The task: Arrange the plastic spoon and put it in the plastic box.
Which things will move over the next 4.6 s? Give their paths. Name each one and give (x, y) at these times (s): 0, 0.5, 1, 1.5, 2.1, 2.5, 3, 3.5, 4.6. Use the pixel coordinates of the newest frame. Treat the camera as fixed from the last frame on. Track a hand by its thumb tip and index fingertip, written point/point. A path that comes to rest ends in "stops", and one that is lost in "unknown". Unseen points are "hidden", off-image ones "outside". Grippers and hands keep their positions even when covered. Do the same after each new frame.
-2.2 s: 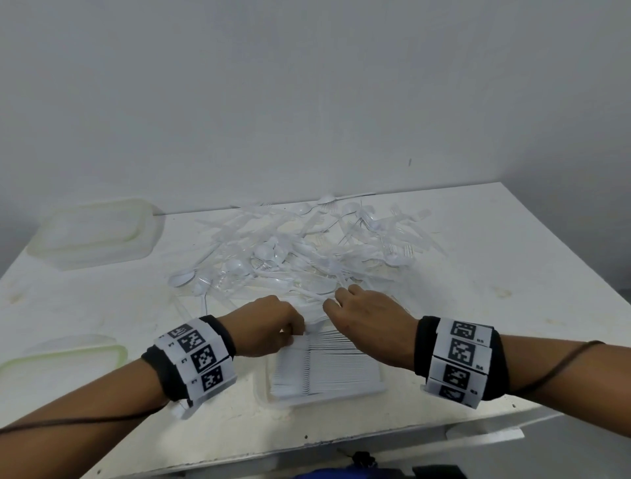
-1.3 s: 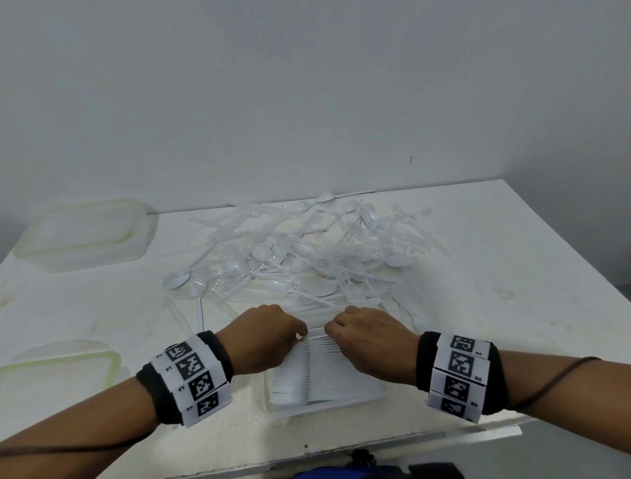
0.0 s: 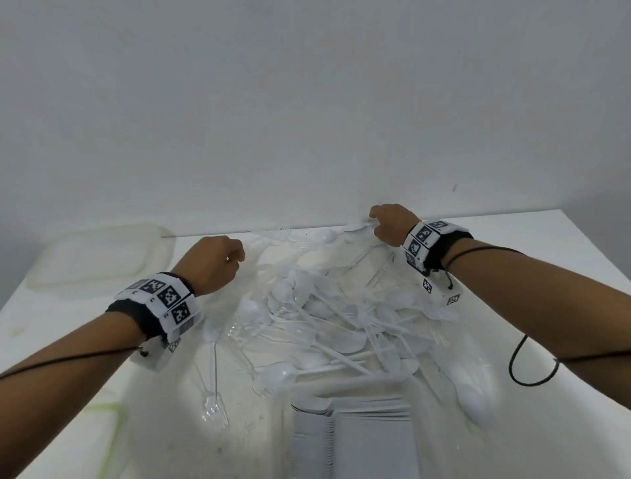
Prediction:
bunch of white plastic spoons: (359, 225) (352, 221) (342, 230) (346, 221) (377, 228) (402, 230) (377, 235) (373, 235) (390, 195)
small bunch of white plastic spoons: hidden hidden hidden hidden hidden hidden (218, 260) (281, 256) (293, 255)
left hand: (229, 260)/(241, 260) (231, 254)/(242, 256) (201, 254)/(211, 255) (202, 270)/(211, 277) (204, 287)/(218, 292) (191, 286)/(200, 287) (210, 258)/(211, 259) (252, 255)/(251, 256) (269, 258)/(269, 266)
right hand: (381, 227)/(375, 220) (378, 229)/(370, 218) (367, 232)/(359, 225) (377, 223)/(371, 224) (412, 237)/(405, 236) (412, 239)/(428, 247) (391, 253)/(402, 251) (382, 243)/(389, 250) (393, 208)/(394, 223)

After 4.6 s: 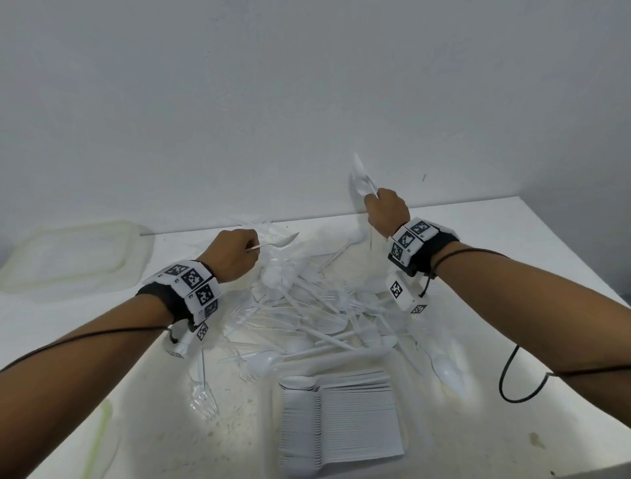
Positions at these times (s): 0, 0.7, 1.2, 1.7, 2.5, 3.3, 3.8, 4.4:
bunch of white plastic spoons: (365, 183) (340, 224) (362, 209) (380, 187) (366, 218) (371, 296) (358, 295) (332, 291)
small bunch of white plastic spoons: (276, 242) (269, 260) (293, 277) (300, 270) (297, 247) (286, 239) (292, 254) (275, 249)
left hand: (252, 249)/(253, 256) (251, 278)/(250, 289) (280, 293)/(275, 287) (296, 289)/(277, 285) (281, 261)/(277, 267) (268, 252)/(266, 260) (268, 264)/(266, 273) (254, 260)/(248, 270)
right hand: (368, 196)/(370, 211) (341, 238)/(344, 230) (357, 234)/(363, 240) (374, 209)/(379, 217) (369, 238)/(368, 243) (384, 320)/(396, 317) (370, 313)/(375, 304) (348, 303)/(349, 301)

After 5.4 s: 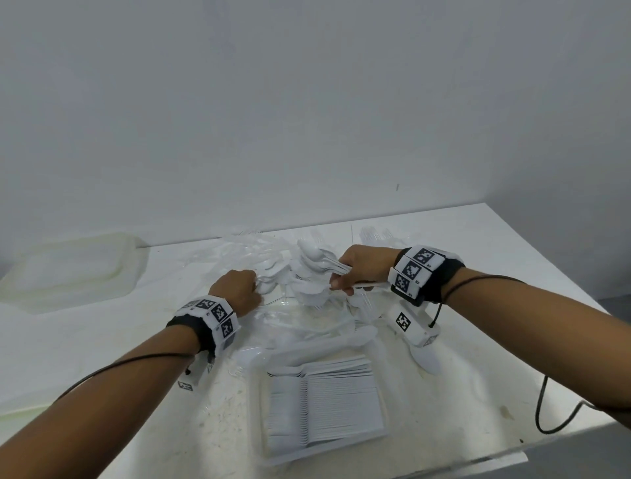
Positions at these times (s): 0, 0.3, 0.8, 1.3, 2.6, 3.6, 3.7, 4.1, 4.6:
bunch of white plastic spoons: (325, 262) (321, 241) (312, 235) (305, 235) (303, 252) (301, 255) (301, 257) (299, 260) (294, 264)
small bunch of white plastic spoons: (272, 273) (265, 243) (292, 228) hidden hidden hidden hidden hidden hidden
left hand: (255, 294)/(249, 292) (256, 261)/(253, 263) (288, 254)/(301, 253) (292, 254)/(301, 262) (276, 252)/(286, 241) (284, 235)/(278, 225) (282, 231)/(277, 222) (280, 243)/(289, 236) (275, 247)/(284, 233)
right hand: (331, 285)/(340, 292) (322, 263)/(325, 270) (305, 250)/(300, 253) (290, 244)/(281, 252) (292, 257)/(286, 265) (301, 261)/(288, 269) (304, 263)/(290, 271) (300, 271)/(285, 280) (288, 255)/(284, 276)

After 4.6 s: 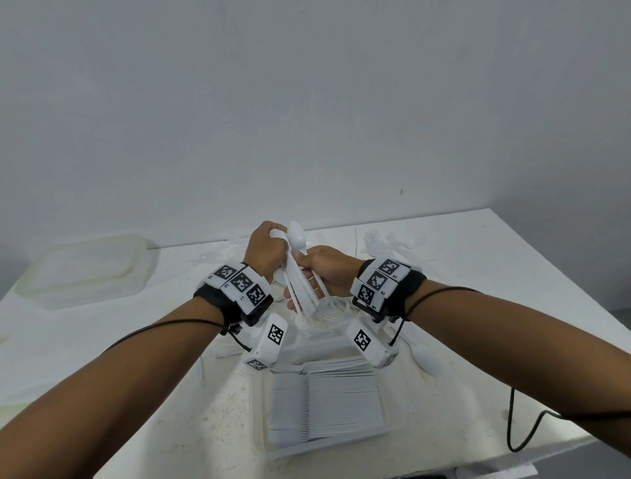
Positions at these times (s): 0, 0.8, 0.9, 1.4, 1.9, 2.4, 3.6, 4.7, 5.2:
bunch of white plastic spoons: (298, 265) (309, 277) (307, 271) (301, 273) (304, 289) (308, 283) (320, 338) (316, 344) (321, 389)
left hand: (279, 248)/(288, 234) (301, 242)/(296, 232) (304, 232)/(299, 228) (299, 239)/(294, 234) (293, 253)/(289, 243) (290, 251)/(287, 246) (291, 336)/(297, 324) (260, 352)/(279, 341) (302, 421)/(298, 389)
right hand: (292, 256)/(288, 275) (291, 276)/(294, 277) (291, 272)/(293, 273) (290, 269)/(288, 279) (286, 290)/(287, 293) (295, 284)/(292, 290) (307, 344)/(308, 351) (334, 345)/(327, 342) (346, 404)/(338, 381)

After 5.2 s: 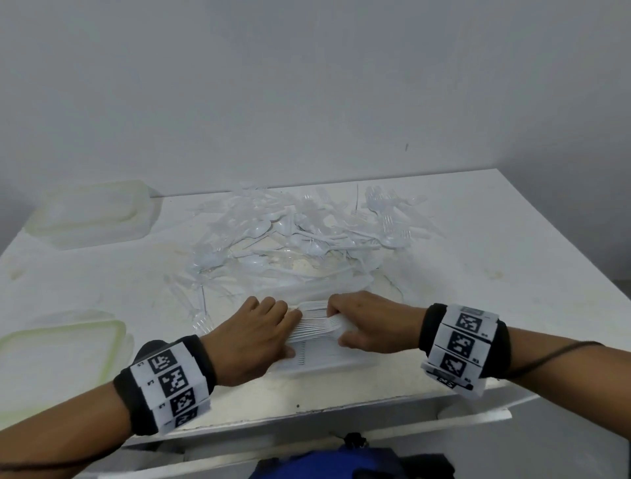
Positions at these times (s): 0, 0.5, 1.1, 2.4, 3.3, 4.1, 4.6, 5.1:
bunch of white plastic spoons: (315, 326) (315, 348) (318, 355) stops
left hand: (296, 349)/(294, 324) (302, 354)/(313, 335) (300, 347)/(311, 344) (258, 241)/(267, 246) (267, 240)/(275, 245) (264, 250)/(272, 255) stops
right hand: (337, 337)/(331, 319) (343, 350)/(338, 334) (340, 333)/(336, 335) (358, 220)/(360, 223) (355, 207)/(354, 213) (385, 234)/(379, 239) (378, 227)/(382, 224) (366, 239)/(374, 231)

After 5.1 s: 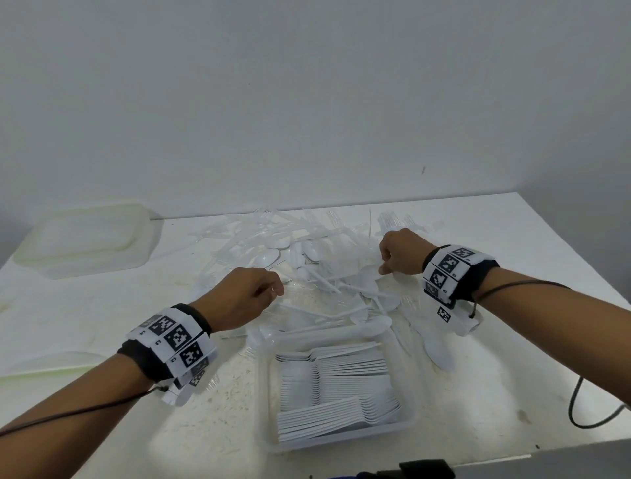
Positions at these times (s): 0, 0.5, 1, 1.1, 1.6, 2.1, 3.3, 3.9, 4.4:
handful of white plastic spoons: (369, 274) (383, 277) (357, 260) (353, 261) (335, 254) (373, 263) (360, 272) (367, 232) (341, 268)
few white plastic spoons: hidden hidden hidden hidden (299, 247) (304, 244) (297, 256) (293, 243) (297, 233)
left hand: (272, 289)/(281, 295) (281, 278)/(290, 278) (324, 261)/(314, 267) (320, 264)/(311, 267) (288, 263)/(286, 255) (286, 249)/(286, 253) (269, 279)/(276, 282) (269, 246)/(264, 254) (287, 251)/(275, 250)
right hand: (381, 272)/(391, 265) (367, 259)/(365, 263) (378, 268)/(396, 270) (371, 266)/(386, 271) (363, 275)/(369, 273) (396, 270)/(409, 276) (367, 290)/(375, 285) (385, 247)/(384, 245) (356, 279)/(347, 272)

